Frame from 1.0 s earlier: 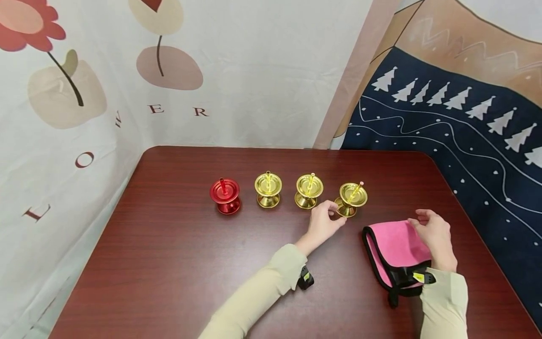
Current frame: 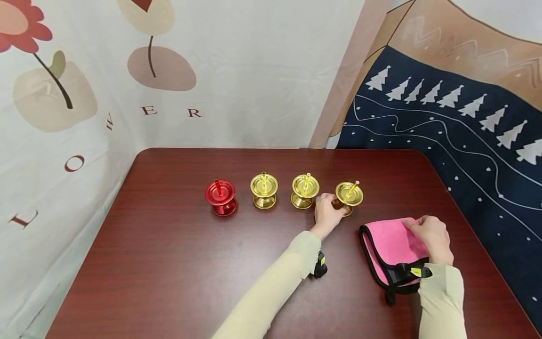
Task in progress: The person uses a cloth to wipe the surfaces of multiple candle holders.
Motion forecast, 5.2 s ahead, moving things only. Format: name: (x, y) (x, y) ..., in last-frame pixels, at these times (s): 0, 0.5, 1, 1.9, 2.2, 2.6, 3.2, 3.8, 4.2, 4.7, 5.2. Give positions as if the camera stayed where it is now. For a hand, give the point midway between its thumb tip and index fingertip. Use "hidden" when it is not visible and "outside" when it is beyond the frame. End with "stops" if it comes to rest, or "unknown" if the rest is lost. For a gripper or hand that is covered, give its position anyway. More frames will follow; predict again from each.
gold candle holder: (346, 200) (346, 199) (346, 201) (345, 211) (347, 210) (343, 206) (330, 198) (310, 192) (295, 185) (284, 176) (284, 176)
pink cloth with black trim: (395, 249) (396, 248) (398, 248) (410, 240) (416, 229) hidden hidden (352, 202) (332, 191) (322, 175) (311, 174)
left hand: (338, 205) (338, 206) (337, 207) (336, 218) (336, 218) (332, 215) (319, 206) (299, 200) (285, 192) (274, 184) (273, 183)
right hand: (403, 227) (404, 231) (404, 226) (421, 213) (426, 206) (409, 204) (376, 199) (354, 186) (340, 180) (310, 165) (302, 160)

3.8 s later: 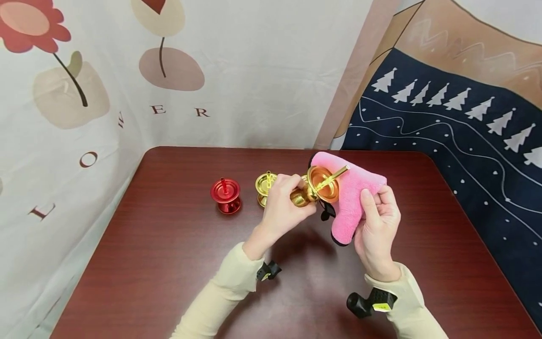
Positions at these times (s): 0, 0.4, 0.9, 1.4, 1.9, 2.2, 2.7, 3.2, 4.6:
gold candle holder: (314, 190) (300, 183) (289, 174) (289, 174) (286, 176) (287, 173) (289, 176) (283, 170) (279, 167)
pink cloth with black trim: (350, 192) (335, 182) (326, 171) (317, 171) (327, 166) (319, 173) (320, 172) (317, 172) (307, 178)
left hand: (303, 199) (289, 191) (279, 182) (278, 182) (271, 183) (273, 181) (278, 184) (273, 177) (269, 174)
right hand: (358, 186) (343, 180) (314, 164) (306, 159) (332, 152) (316, 162) (320, 159) (309, 166) (305, 169)

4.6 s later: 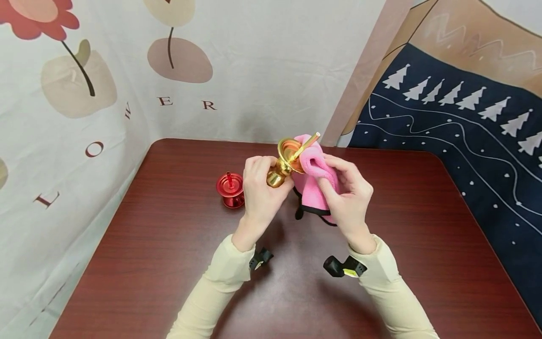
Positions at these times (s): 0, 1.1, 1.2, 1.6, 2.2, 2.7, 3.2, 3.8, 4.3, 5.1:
gold candle holder: (287, 164) (288, 169) (287, 170) (290, 171) (290, 174) (295, 186) (299, 190) (292, 178) (297, 176) (309, 178)
pink cloth with black trim: (316, 176) (321, 178) (318, 183) (318, 194) (315, 198) (326, 189) (327, 179) (325, 205) (309, 222) (309, 216)
left hand: (277, 171) (273, 175) (272, 175) (272, 177) (273, 178) (282, 192) (287, 197) (281, 187) (287, 184) (294, 193)
right hand: (314, 167) (315, 177) (314, 180) (313, 184) (312, 188) (324, 185) (323, 183) (327, 195) (320, 198) (319, 192)

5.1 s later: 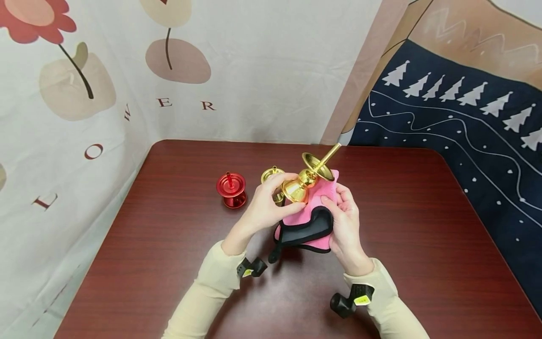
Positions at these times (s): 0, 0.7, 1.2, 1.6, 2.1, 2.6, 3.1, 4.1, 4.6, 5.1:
gold candle holder: (308, 177) (317, 171) (316, 170) (302, 164) (300, 164) (300, 166) (305, 169) (300, 178) (303, 181) (301, 176)
pink cloth with black trim: (308, 215) (313, 212) (313, 211) (313, 201) (311, 207) (312, 206) (303, 221) (312, 209) (310, 203) (309, 202)
left hand: (293, 193) (295, 182) (294, 181) (282, 178) (279, 177) (278, 177) (283, 179) (284, 189) (290, 193) (286, 188)
right hand: (318, 191) (325, 187) (316, 190) (313, 193) (311, 194) (307, 194) (306, 193) (307, 195) (307, 184) (304, 190)

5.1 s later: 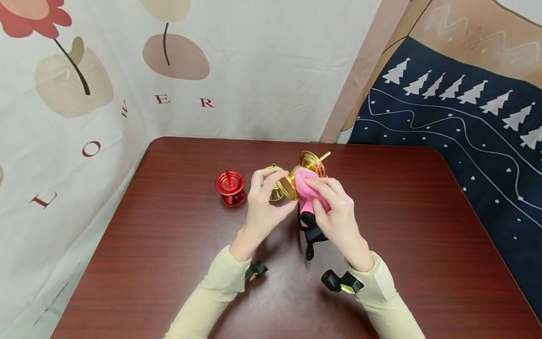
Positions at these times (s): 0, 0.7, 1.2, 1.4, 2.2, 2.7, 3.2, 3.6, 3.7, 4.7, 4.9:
pink cloth with black trim: (309, 202) (303, 223) (304, 224) (306, 223) (307, 219) (307, 217) (309, 218) (314, 220) (315, 221) (322, 225) (325, 225)
left hand: (285, 187) (281, 181) (283, 182) (282, 181) (276, 179) (281, 183) (279, 183) (287, 187) (288, 188) (293, 191) (295, 188)
right hand: (304, 189) (301, 194) (303, 189) (305, 192) (303, 194) (309, 189) (313, 190) (313, 194) (313, 194) (315, 200) (323, 202)

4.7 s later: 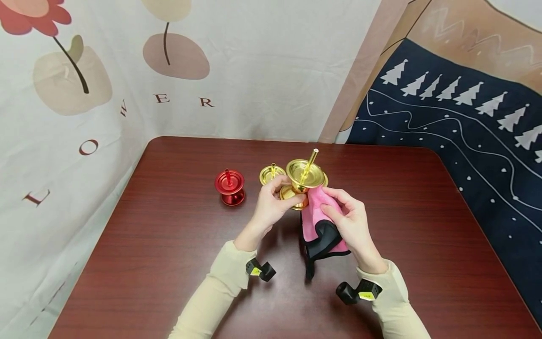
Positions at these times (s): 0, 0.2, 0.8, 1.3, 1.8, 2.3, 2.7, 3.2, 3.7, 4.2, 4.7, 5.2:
gold candle holder: (300, 183) (301, 181) (311, 174) (332, 175) (349, 172) (363, 178) (365, 184) (363, 191) (359, 194) stops
pink cloth with black trim: (322, 224) (324, 224) (350, 230) (362, 235) (372, 240) (379, 244) (385, 246) (387, 247) (386, 247) (383, 246) (381, 245) (377, 242)
left hand: (293, 191) (294, 187) (306, 181) (326, 180) (343, 178) (354, 183) (356, 189) (355, 196) (349, 201) (348, 202) (346, 199) (332, 204)
right hand: (315, 199) (323, 201) (350, 207) (364, 212) (375, 216) (385, 219) (391, 220) (393, 222) (392, 223) (390, 222) (387, 221) (382, 218)

